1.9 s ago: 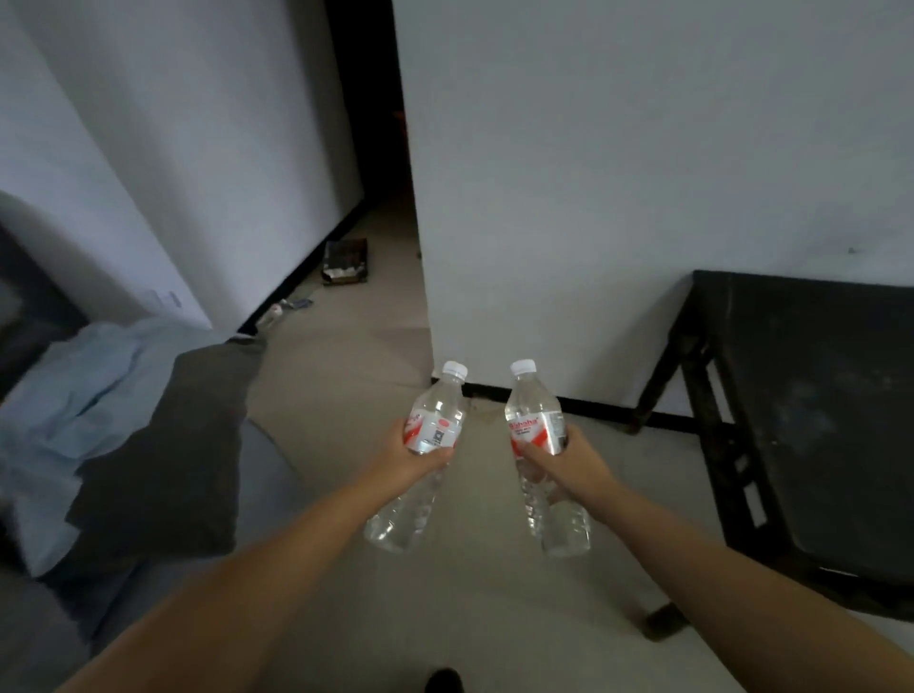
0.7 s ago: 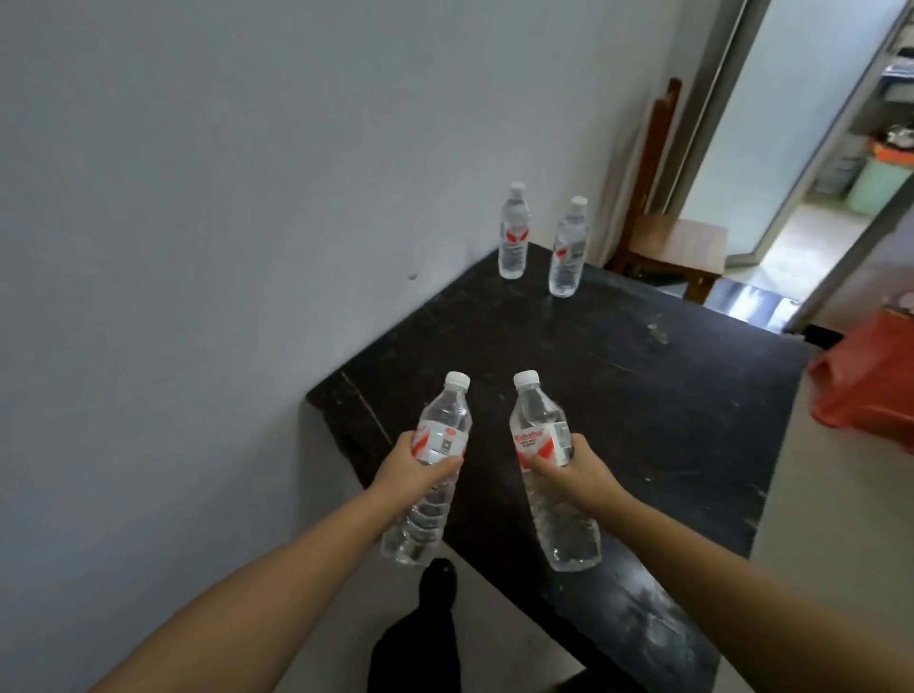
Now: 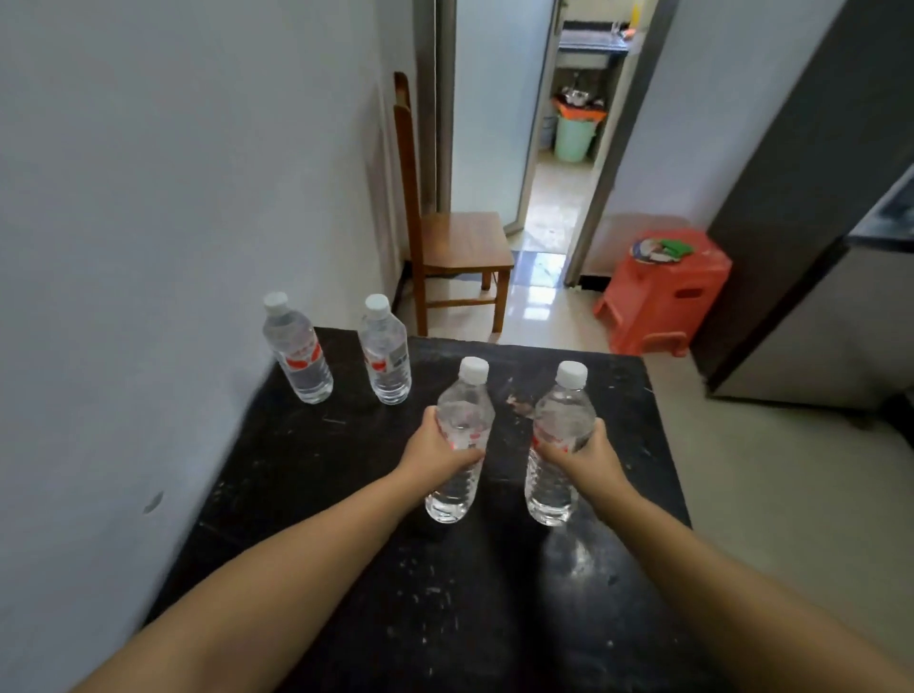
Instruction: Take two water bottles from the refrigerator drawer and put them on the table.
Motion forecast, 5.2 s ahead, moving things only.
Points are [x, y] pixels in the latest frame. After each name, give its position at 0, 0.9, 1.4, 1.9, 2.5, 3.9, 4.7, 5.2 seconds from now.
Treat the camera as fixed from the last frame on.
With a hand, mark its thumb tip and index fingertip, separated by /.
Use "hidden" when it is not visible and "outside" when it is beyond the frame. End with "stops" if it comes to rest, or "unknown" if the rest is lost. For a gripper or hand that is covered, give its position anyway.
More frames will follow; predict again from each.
clear water bottle with red-white label: [460, 443] [479, 363] [476, 375] [476, 375] hidden hidden hidden hidden
clear water bottle with red-white label: [558, 446] [558, 370] [556, 380] [556, 380] hidden hidden hidden hidden
left hand: [485, 453]/[455, 419] [495, 388]/[456, 349] [473, 475]/[430, 426] outside unknown
right hand: [535, 441]/[567, 423] [539, 395]/[578, 370] [543, 478]/[575, 432] outside unknown

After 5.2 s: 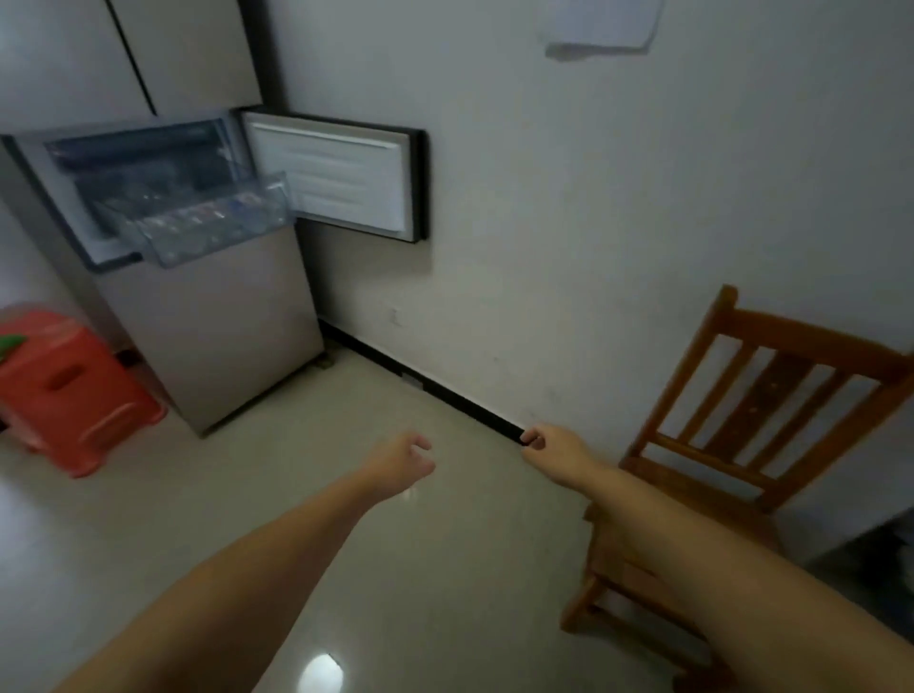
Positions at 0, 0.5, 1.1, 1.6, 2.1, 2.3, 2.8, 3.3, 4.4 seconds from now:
clear water bottle with red-white label: hidden hidden hidden [166, 209] [166, 209] [166, 209] [167, 215] [175, 218] [178, 225]
clear water bottle with red-white label: hidden hidden hidden [188, 195] [188, 195] [188, 195] [189, 195] [195, 194] [208, 216]
left hand: [431, 462]/[428, 449] [291, 329]/[290, 326] [256, 260]/[252, 260] [249, 195]/[247, 196] [204, 174]/[204, 176] [188, 191]/[188, 200] [178, 196]/[165, 221] [181, 198]/[172, 212] [185, 196]/[183, 205]
right hand: [523, 448]/[522, 441] [363, 323]/[366, 322] [309, 247]/[309, 249] [269, 187]/[269, 189] [224, 157]/[221, 159] [213, 173]/[211, 175] [177, 184]/[191, 197] [191, 184]/[196, 191] [188, 197]/[199, 203]

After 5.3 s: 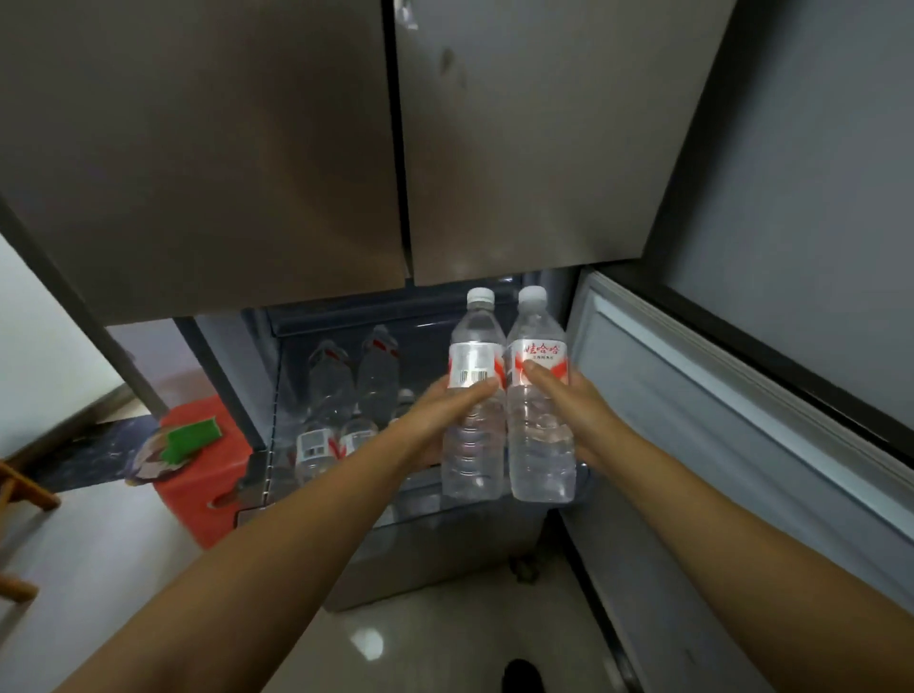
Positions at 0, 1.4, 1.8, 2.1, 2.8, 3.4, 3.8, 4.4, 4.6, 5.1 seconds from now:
clear water bottle with red-white label: [476, 397] outside hidden hidden hidden hidden hidden hidden hidden hidden
clear water bottle with red-white label: [538, 396] outside hidden hidden hidden hidden hidden hidden hidden hidden
left hand: [499, 386]/[498, 382] outside unknown
right hand: [517, 361]/[519, 363] outside unknown

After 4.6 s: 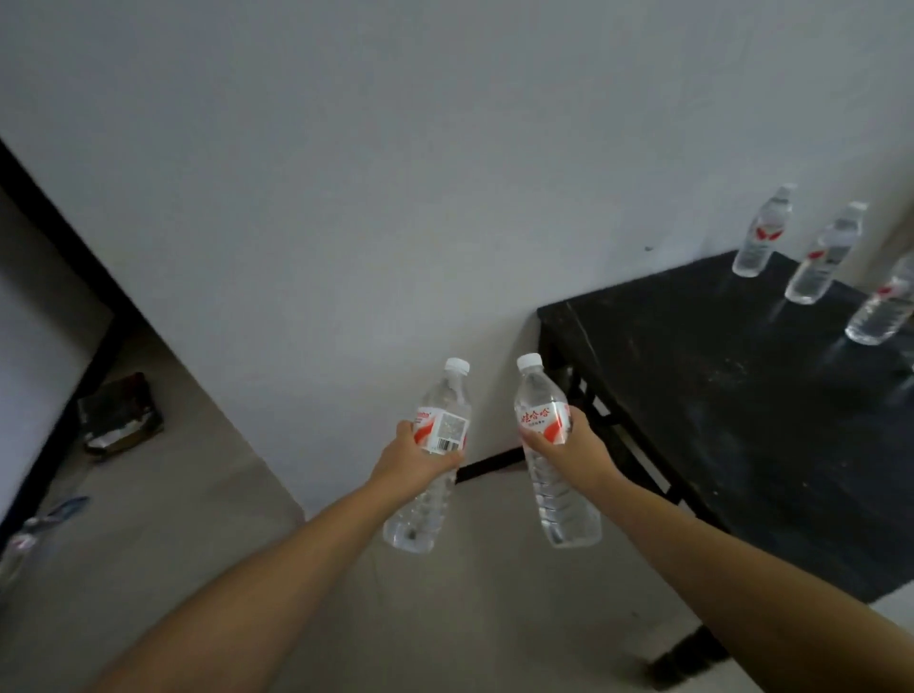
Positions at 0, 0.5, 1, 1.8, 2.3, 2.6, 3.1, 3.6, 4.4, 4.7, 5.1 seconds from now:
clear water bottle with red-white label: [431, 456] [539, 356] [629, 284] [715, 244] [711, 247] [710, 243] [710, 243] [710, 243] hidden hidden hidden
clear water bottle with red-white label: [553, 451] [619, 375] [710, 304] [767, 259] [769, 264] [766, 265] [766, 265] [766, 265] hidden hidden hidden
left hand: [464, 449]/[427, 428] [565, 354]/[541, 338] [645, 292]/[629, 276] [722, 253]/[718, 247] [711, 260]/[698, 248] [710, 259]/[704, 239] [647, 286]/[634, 265] [538, 283]/[521, 268] [145, 577]/[99, 583] outside outside
right hand: [519, 428]/[547, 408] [601, 351]/[630, 346] [691, 291]/[723, 295] [746, 261]/[784, 257] [750, 264]/[802, 270] [756, 264]/[813, 269] [689, 287]/[723, 283] [592, 280]/[596, 273] [214, 456]/[219, 457] [54, 560]/[50, 569] outside

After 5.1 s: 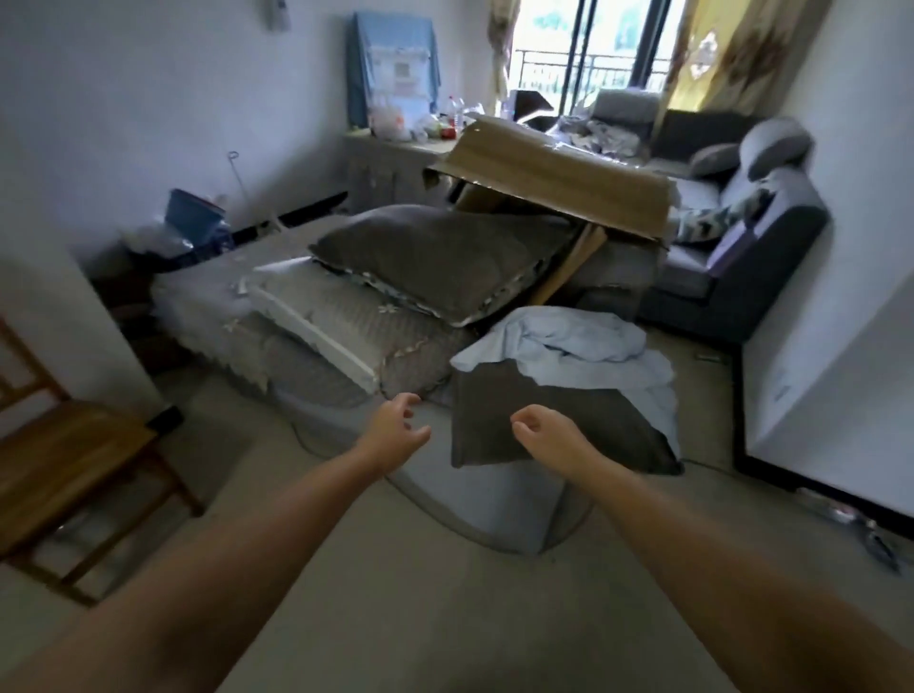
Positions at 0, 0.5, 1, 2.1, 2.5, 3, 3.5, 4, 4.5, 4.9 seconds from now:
left hand: [430, 427]/[416, 402] [168, 420]/[154, 399] outside outside unknown
right hand: [514, 423]/[510, 421] [248, 387]/[250, 398] outside outside unknown

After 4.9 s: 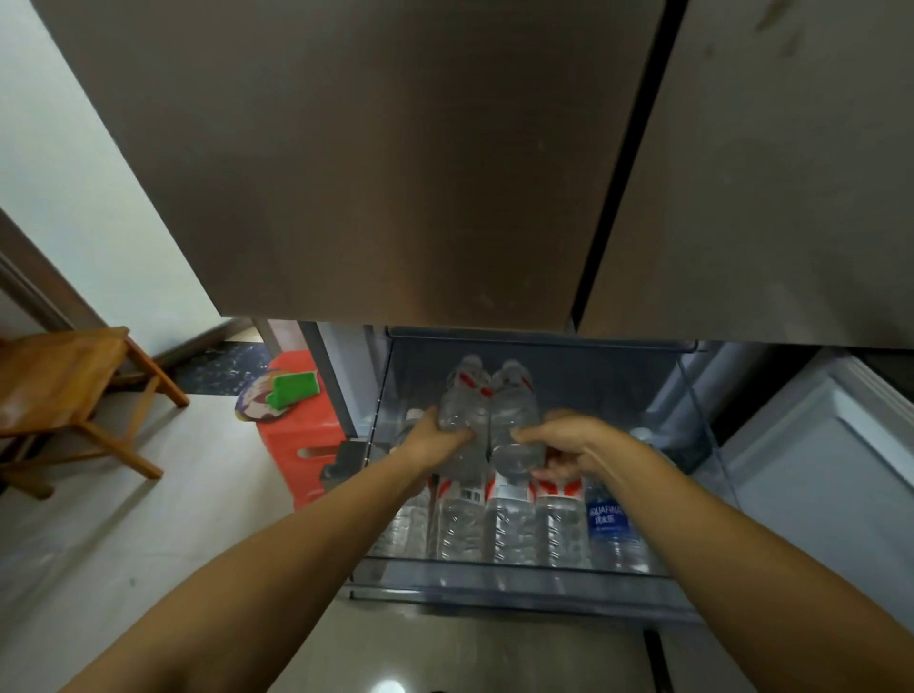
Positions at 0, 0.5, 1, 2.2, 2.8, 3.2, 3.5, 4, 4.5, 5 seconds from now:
clear water bottle with red-white label: [463, 417] [487, 465] [488, 461] outside hidden hidden hidden hidden hidden hidden
clear water bottle with red-white label: [514, 419] [545, 467] [549, 466] outside hidden hidden hidden hidden hidden hidden
left hand: [476, 430]/[459, 411] [523, 469]/[474, 418] [522, 426]/[503, 432] outside unknown
right hand: [511, 441]/[517, 441] [533, 473]/[546, 452] [534, 422]/[543, 436] outside unknown

